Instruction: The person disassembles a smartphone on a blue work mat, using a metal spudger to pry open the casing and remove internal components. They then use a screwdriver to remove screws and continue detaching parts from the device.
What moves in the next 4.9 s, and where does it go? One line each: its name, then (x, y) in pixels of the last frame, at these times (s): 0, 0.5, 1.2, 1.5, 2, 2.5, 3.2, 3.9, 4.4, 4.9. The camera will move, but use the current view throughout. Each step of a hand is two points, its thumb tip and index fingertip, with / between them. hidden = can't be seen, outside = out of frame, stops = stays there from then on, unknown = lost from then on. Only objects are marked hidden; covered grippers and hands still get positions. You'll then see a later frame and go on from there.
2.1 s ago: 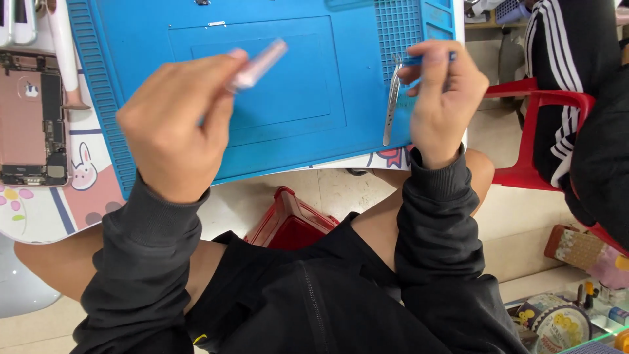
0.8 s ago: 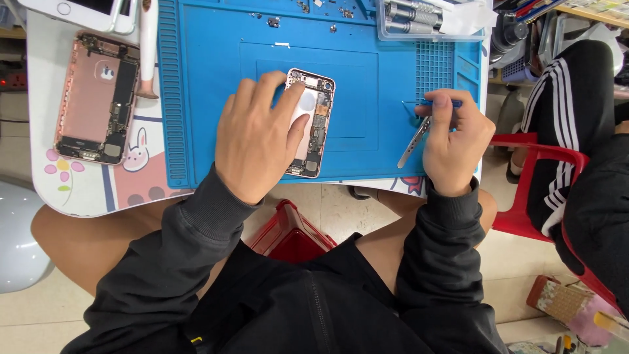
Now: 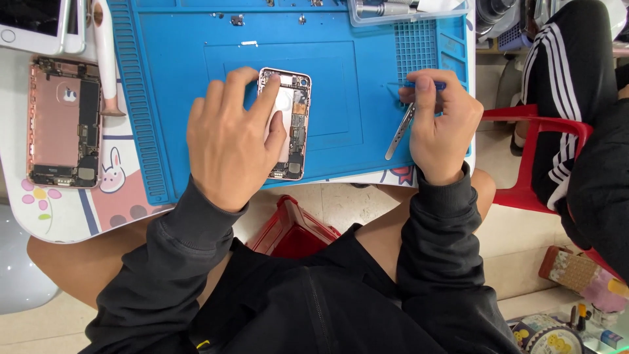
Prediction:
blue precision screwdriver: (415, 85) (409, 87) (377, 105) (348, 106) (341, 106) (420, 197) (482, 268) (474, 209) (565, 201) (380, 45)
left hand: (271, 110)/(273, 80) (293, 113)/(292, 81) (314, 122)/(305, 101) (310, 125)/(304, 106) (301, 116)/(298, 111) (287, 96)/(294, 95) (283, 82)/(285, 82) (305, 114)/(310, 105) (296, 121)/(306, 105) (292, 81)/(297, 77)
right hand: (425, 76)/(410, 78) (418, 79)/(404, 80) (396, 102)/(374, 99) (366, 97)/(345, 100) (358, 98)/(337, 100) (579, 233)/(558, 208) (469, 272)/(479, 259) (468, 206)/(485, 192) (588, 199)/(565, 190) (370, 35)/(363, 46)

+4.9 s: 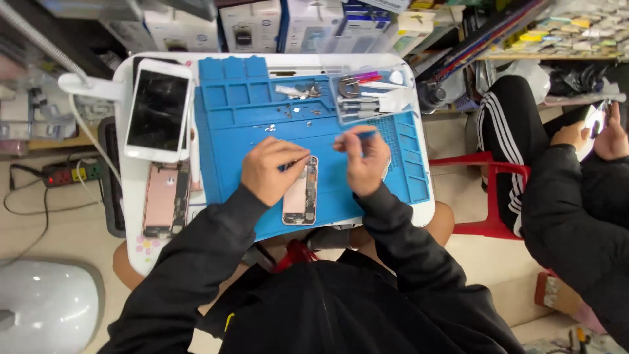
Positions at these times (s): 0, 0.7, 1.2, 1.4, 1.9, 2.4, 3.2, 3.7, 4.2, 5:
blue precision screwdriver: (356, 137) (327, 141) (326, 140) (327, 140) (326, 141) (327, 140) (327, 142) (324, 141) (324, 157) (314, 165)
left hand: (305, 158)/(308, 156) (301, 150)/(303, 147) (300, 147)/(304, 145) (300, 150)/(305, 146) (301, 150)/(303, 148) (301, 151)/(304, 148) (301, 152)/(305, 150) (302, 154)/(305, 147) (295, 150)/(302, 144) (299, 144)/(300, 143)
right hand: (349, 133)/(346, 137) (327, 139)/(319, 142) (326, 138)/(318, 141) (326, 138)/(317, 142) (324, 139)/(316, 143) (325, 139)/(317, 143) (324, 140)/(317, 144) (322, 139)/(315, 143) (317, 154)/(314, 162) (305, 168)/(303, 169)

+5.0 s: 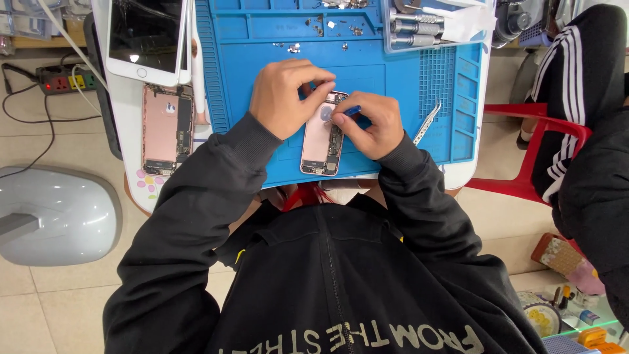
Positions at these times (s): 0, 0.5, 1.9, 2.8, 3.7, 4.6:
blue precision screwdriver: (348, 112) (370, 100) (393, 78) (392, 57) (389, 71) (405, 68)
left hand: (332, 81)/(334, 80) (335, 85)/(337, 84) (346, 103)/(341, 101) (349, 94)/(348, 95) (351, 91)/(347, 87) (335, 95)/(333, 88)
right hand: (337, 115)/(333, 116) (364, 101)/(355, 102) (387, 73)/(375, 81) (382, 56)/(371, 64) (389, 62)/(378, 69) (400, 74)/(382, 68)

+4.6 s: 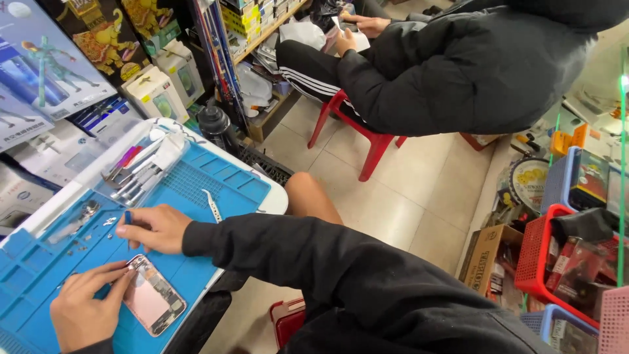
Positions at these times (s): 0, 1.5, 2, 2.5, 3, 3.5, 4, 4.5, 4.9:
blue precision screwdriver: (128, 224) (117, 222) (109, 229) (109, 235) (112, 233) (115, 234) (115, 234) (115, 229) (143, 220)
left hand: (132, 273)/(127, 271) (115, 258)/(117, 260) (99, 255)/(99, 254) (106, 257)/(104, 256) (104, 258)/(101, 256) (104, 257)/(102, 256) (108, 259)/(98, 254) (130, 264)/(127, 263) (125, 264)/(128, 268)
right hand: (121, 232)/(118, 238) (106, 220)/(116, 229) (101, 230)/(105, 233) (100, 242)/(106, 240) (102, 243)/(105, 241) (106, 242)/(108, 242) (106, 244)/(108, 241) (106, 240)/(114, 234) (142, 233)/(142, 231)

